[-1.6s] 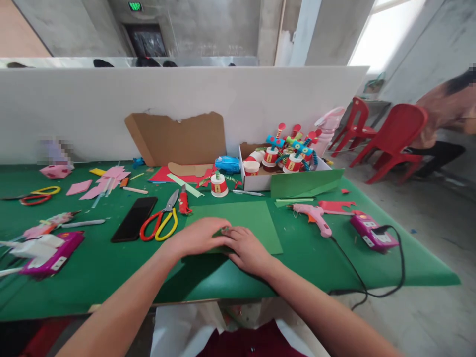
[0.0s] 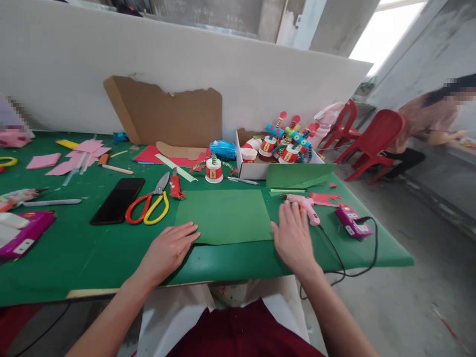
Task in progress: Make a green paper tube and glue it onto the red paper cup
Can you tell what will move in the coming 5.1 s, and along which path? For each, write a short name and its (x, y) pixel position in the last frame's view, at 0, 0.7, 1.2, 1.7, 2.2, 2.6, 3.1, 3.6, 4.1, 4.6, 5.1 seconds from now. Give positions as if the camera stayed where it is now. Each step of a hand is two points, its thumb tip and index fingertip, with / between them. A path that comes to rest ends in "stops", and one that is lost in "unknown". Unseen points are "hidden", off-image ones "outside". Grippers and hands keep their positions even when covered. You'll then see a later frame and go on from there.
left hand: (190, 241)/(200, 236) (190, 241)/(200, 236) (190, 241)/(200, 235) (191, 241)/(200, 235) (190, 241)/(200, 236) (190, 241)/(200, 235) (190, 241)/(200, 236) (194, 240)/(200, 236) (186, 246)/(192, 245) (185, 250)/(194, 248) (184, 245)/(191, 243)
right hand: (267, 224)/(273, 206) (238, 237)/(242, 217) (257, 220)/(256, 223) (272, 213)/(269, 215) (270, 216)/(263, 215) (257, 220)/(258, 222) (283, 210)/(279, 209) (234, 241)/(231, 233) (249, 237)/(245, 240) (239, 259)/(239, 258) (245, 249)/(239, 236)

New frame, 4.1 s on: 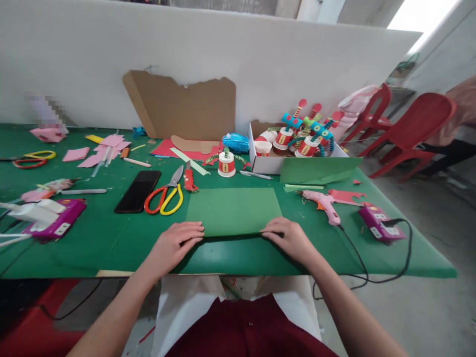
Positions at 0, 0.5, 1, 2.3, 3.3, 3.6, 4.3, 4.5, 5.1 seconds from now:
left hand: (199, 238)/(205, 238) (198, 242)/(206, 241) (197, 237)/(204, 236) (194, 234)/(188, 235) (191, 226)/(188, 231) (191, 228)/(187, 233) (191, 227)/(184, 235) stops
right hand: (262, 234)/(257, 237) (251, 256)/(251, 255) (258, 246)/(251, 232) (276, 225)/(274, 228) (270, 218)/(273, 221) (275, 220)/(278, 224) (279, 219)/(280, 223) (281, 219)/(281, 216) (217, 266)/(215, 230)

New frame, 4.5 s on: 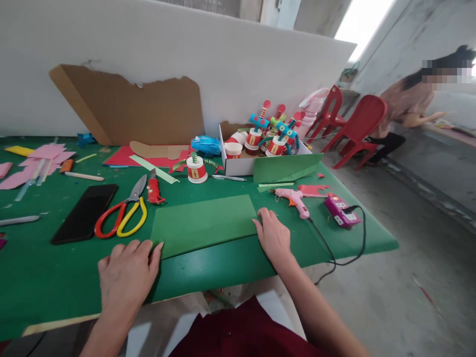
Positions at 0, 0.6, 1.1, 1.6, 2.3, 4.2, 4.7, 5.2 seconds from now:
large green paper sheet: (206, 225) (208, 225) (209, 222) (209, 223) (216, 224) (236, 154) (238, 157) (239, 159)
left hand: (159, 244)/(150, 256) (160, 244)/(150, 254) (219, 274)/(212, 237) (188, 265)/(187, 240) (185, 242)/(179, 244) (222, 186)/(226, 182) (225, 190)/(231, 187) (226, 192)/(232, 188)
right hand: (256, 219)/(257, 216) (190, 282)/(186, 242) (199, 271)/(193, 238) (224, 243)/(221, 221) (260, 197)/(260, 199) (251, 134)/(258, 134) (260, 134)/(258, 137) unknown

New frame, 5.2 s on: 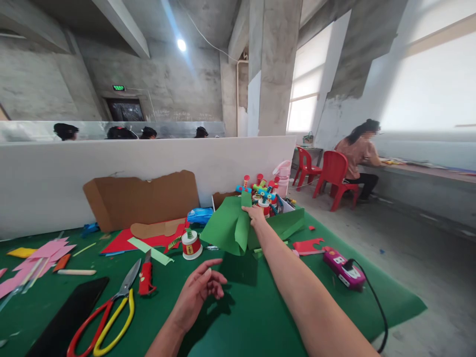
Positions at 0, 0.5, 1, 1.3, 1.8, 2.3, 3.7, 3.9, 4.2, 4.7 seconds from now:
large green paper sheet: (229, 225) (229, 228) (230, 229) (232, 233) (211, 260) (176, 331) (175, 321) stops
left hand: (214, 268)/(222, 261) (215, 268)/(223, 262) (216, 268)/(224, 264) (217, 264)/(216, 283) (186, 289)/(170, 307) (119, 320)/(117, 307) (115, 353)/(115, 356) (110, 353)/(110, 355) outside outside

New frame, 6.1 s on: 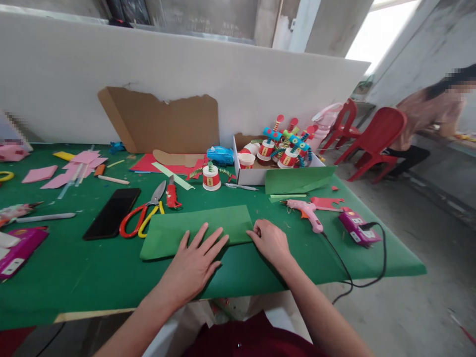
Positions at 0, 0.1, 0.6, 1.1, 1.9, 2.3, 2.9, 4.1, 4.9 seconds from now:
large green paper sheet: (199, 232) (198, 232) (205, 234) (202, 244) (200, 247) (200, 246) (201, 247) (212, 244) (210, 248)
left hand: (214, 258)/(228, 238) (223, 260)/(232, 239) (160, 265)/(165, 255) (182, 276)/(202, 262) (226, 242)/(229, 246) (230, 245)/(228, 252) (203, 300)/(227, 304) (162, 275)/(173, 267) (138, 288)/(174, 264)
right hand: (250, 231)/(255, 236) (250, 231)/(255, 237) (266, 247)/(258, 247) (242, 263)/(229, 257) (238, 259)/(236, 259) (239, 257)/(238, 261) (238, 256)/(237, 262) (257, 252)/(252, 246) (268, 249)/(254, 249)

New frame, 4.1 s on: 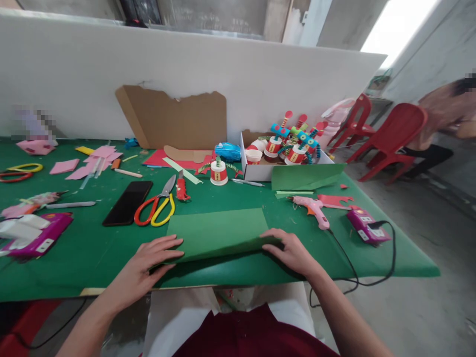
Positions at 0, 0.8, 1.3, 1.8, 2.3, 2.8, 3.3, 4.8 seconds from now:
large green paper sheet: (219, 235) (216, 239) (218, 243) (217, 243) (219, 235) (221, 230) (221, 232) (224, 226)
left hand: (172, 261)/(183, 254) (151, 272)/(183, 252) (159, 265)/(177, 258) (163, 263)/(176, 257) (169, 253)/(171, 252) (159, 256)/(177, 238) (174, 257)/(184, 250) (180, 227)/(173, 239)
right hand: (262, 244)/(257, 239) (273, 243)/(259, 242) (269, 243)/(264, 247) (272, 245)/(267, 248) (271, 238)/(274, 245) (284, 246)/(268, 228) (273, 239)/(265, 238) (271, 226)/(272, 231)

